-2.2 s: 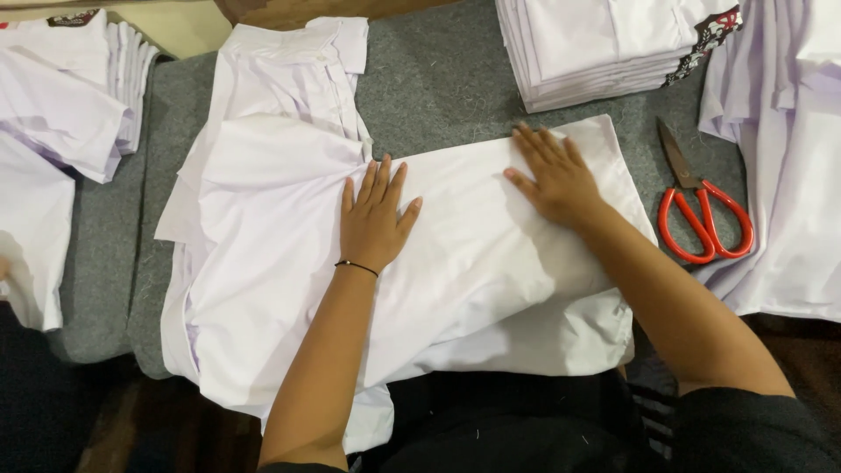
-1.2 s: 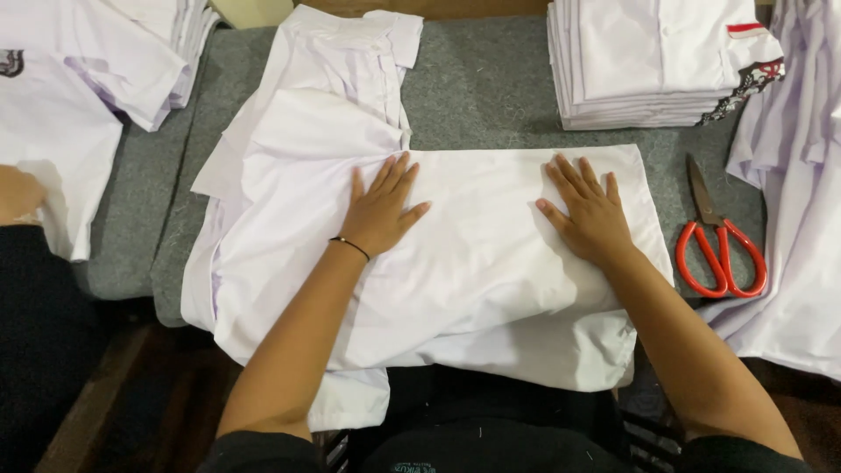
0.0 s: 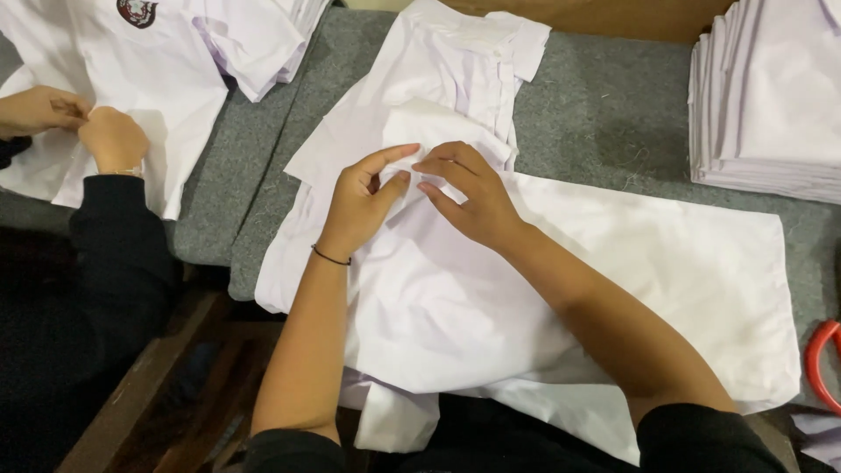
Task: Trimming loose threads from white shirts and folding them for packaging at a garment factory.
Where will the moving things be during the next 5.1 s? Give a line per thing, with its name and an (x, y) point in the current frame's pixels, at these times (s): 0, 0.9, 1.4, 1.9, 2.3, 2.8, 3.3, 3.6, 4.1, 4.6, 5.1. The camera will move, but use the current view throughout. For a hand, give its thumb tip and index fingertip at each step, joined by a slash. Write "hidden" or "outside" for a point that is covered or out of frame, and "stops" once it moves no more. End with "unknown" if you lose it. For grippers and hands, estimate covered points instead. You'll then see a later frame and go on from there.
white short-sleeved shirt: (526, 289) (518, 288) (526, 283) (519, 276) (514, 270) (517, 281) (522, 283) (523, 285) (525, 283) (527, 281) (531, 279)
left hand: (401, 175)/(413, 144) (401, 183)/(409, 144) (400, 170)/(408, 142) (386, 140)/(397, 97) (372, 151)/(371, 96) (439, 154)/(440, 149) (438, 151)/(430, 151) (435, 151)/(429, 151) (434, 146)/(432, 154) (415, 136)/(418, 111) (405, 129)/(394, 89)
right hand: (422, 184)/(418, 170) (443, 171)/(441, 177) (555, 108)/(561, 111) (497, 141)/(510, 128) (507, 132)/(512, 102) (463, 165)/(458, 157) (449, 165)/(451, 164) (448, 164)/(447, 164) (479, 141)/(473, 146) (532, 110)/(530, 120) (655, 216)/(659, 196)

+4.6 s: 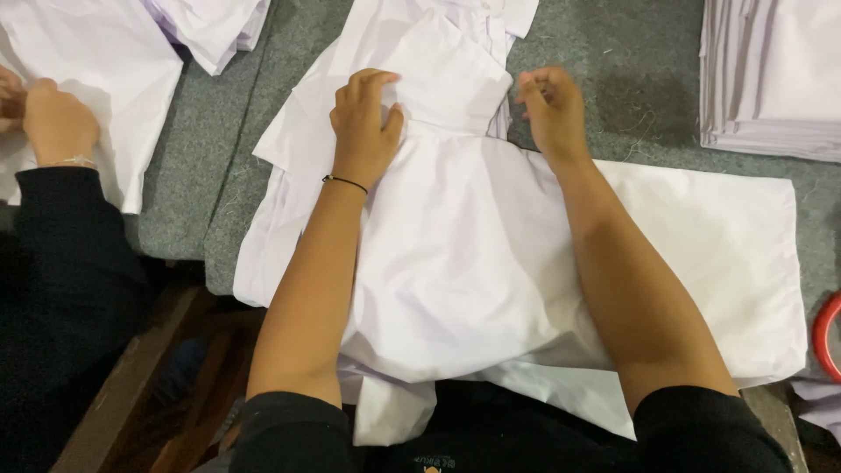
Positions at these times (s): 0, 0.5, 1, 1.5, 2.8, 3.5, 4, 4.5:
white short-sleeved shirt: (523, 260) (536, 262) (535, 276) (537, 316) (559, 282) (560, 283) (560, 283) (553, 291)
left hand: (395, 110)/(397, 81) (384, 102)/(368, 56) (376, 144)/(394, 106) (315, 260)/(357, 273) (377, 146)/(367, 114) (388, 236)/(389, 207) (383, 237)/(375, 203) (371, 257)/(378, 235)
right hand: (525, 75)/(523, 86) (663, 191)/(666, 167) (795, 226)/(808, 225) (813, 308)/(781, 292) (798, 236)/(825, 210) outside (783, 274)/(787, 260) (788, 296)/(786, 289)

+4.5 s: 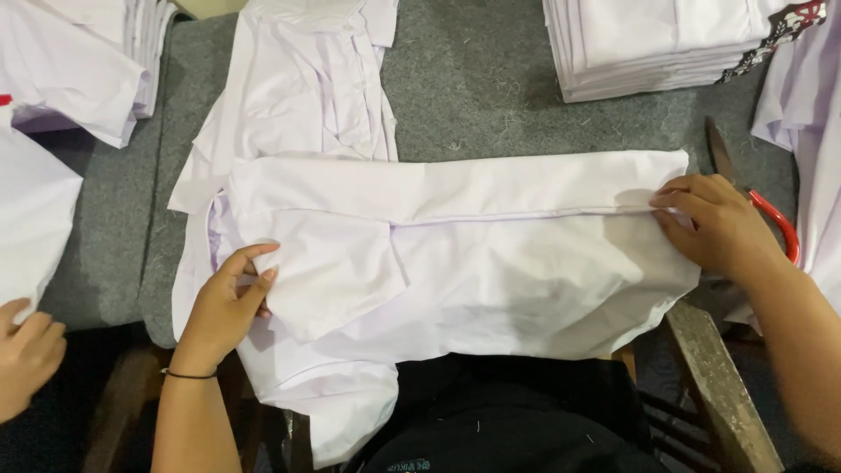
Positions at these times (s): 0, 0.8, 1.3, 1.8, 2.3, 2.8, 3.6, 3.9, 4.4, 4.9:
left hand: (272, 271)/(280, 250) (225, 189)/(239, 154) (217, 185)/(253, 163) (209, 158)/(226, 143) (211, 155)/(215, 144) (257, 205)/(211, 186) (266, 239)/(261, 215) (366, 189)/(358, 153) (282, 175)/(246, 149) (393, 216)/(376, 178)
right hand: (659, 213)/(654, 207) (630, 137)/(652, 160) (635, 137)/(666, 165) (636, 135)/(669, 160) (633, 140)/(666, 159) (625, 208)/(636, 178) (634, 227)/(636, 221) (554, 191)/(551, 152) (600, 197)/(611, 151) (429, 204)/(424, 192)

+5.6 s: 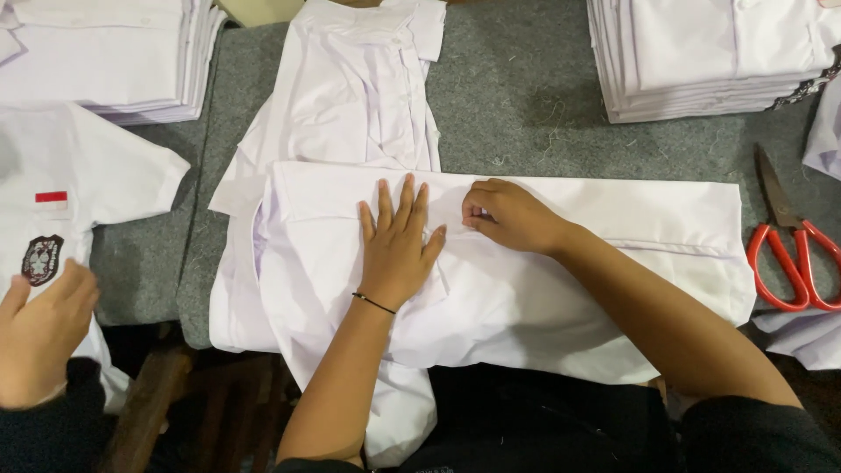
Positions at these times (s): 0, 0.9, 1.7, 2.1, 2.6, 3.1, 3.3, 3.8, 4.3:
left hand: (442, 227)/(422, 186) (442, 231)/(420, 187) (443, 233)/(398, 179) (443, 235)/(398, 179) (444, 233)/(394, 178) (441, 235)/(396, 178) (445, 235)/(402, 179) (434, 248)/(412, 203) (295, 192)/(282, 206)
right hand: (469, 223)/(471, 217) (522, 119)/(482, 130) (501, 133)/(467, 139) (495, 126)/(459, 138) (441, 139)/(419, 141) (552, 115)/(527, 120) (566, 140)/(513, 163) (644, 230)/(637, 195) (726, 209)/(750, 218)

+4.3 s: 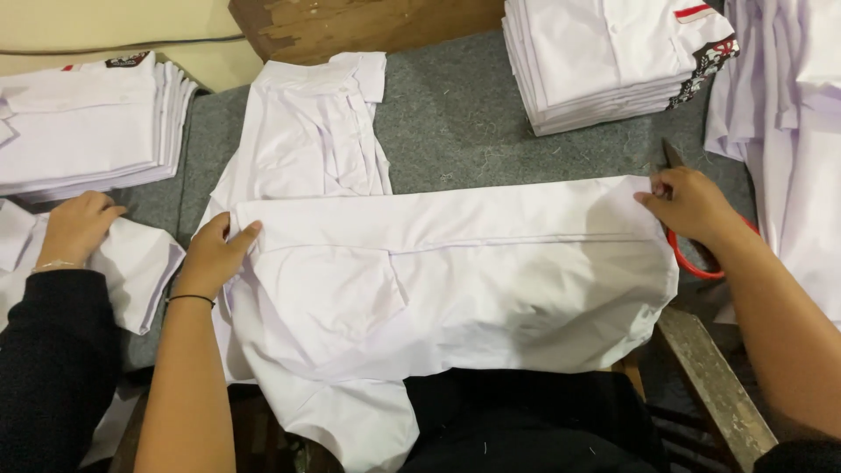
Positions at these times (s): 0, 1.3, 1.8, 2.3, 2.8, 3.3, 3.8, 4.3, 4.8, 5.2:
white short-sleeved shirt: (444, 286) (453, 246) (449, 247) (451, 252) (460, 257) (459, 271) (455, 269) (451, 270) (449, 260) (458, 260)
left hand: (256, 225)/(247, 239) (257, 192)/(234, 178) (274, 367)/(250, 358) (320, 395)/(318, 376) (315, 407)/(286, 370) (286, 416)/(265, 382) (312, 434)/(273, 408) (277, 294)/(301, 268) (288, 258)/(295, 259) (291, 226)/(286, 240)
right hand: (639, 196)/(662, 201) (627, 131)/(643, 127) (684, 250)/(694, 274) (695, 308)/(684, 300) (723, 304)/(715, 284) (722, 345)/(711, 309) (708, 363)/(684, 330) (502, 285)/(489, 278) (404, 228)/(391, 225) (405, 203)/(411, 214)

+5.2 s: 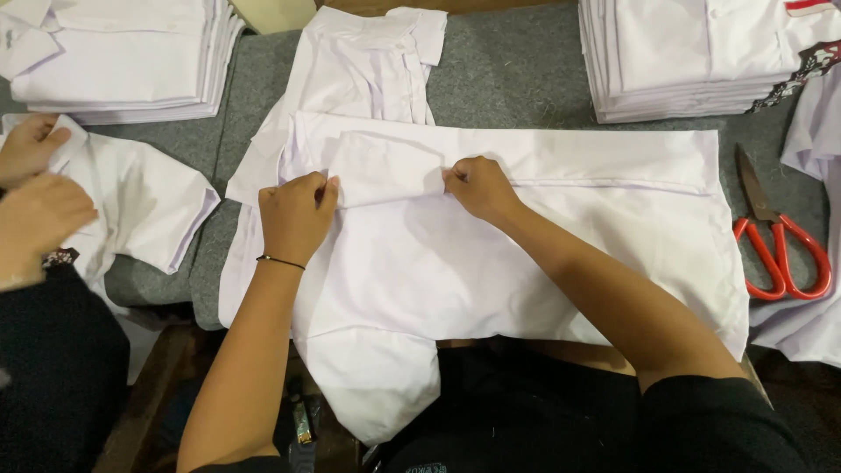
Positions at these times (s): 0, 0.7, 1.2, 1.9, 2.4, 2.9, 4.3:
left hand: (334, 184)/(326, 198) (404, 210)/(403, 176) (377, 156)/(393, 123) (364, 189)/(318, 141) (363, 192)/(344, 161) stops
right hand: (451, 177)/(455, 189) (411, 214)/(406, 171) (408, 216)/(406, 175) (406, 208)/(406, 174) (356, 99)/(347, 111) (348, 88)/(344, 103) (362, 82)/(351, 87)

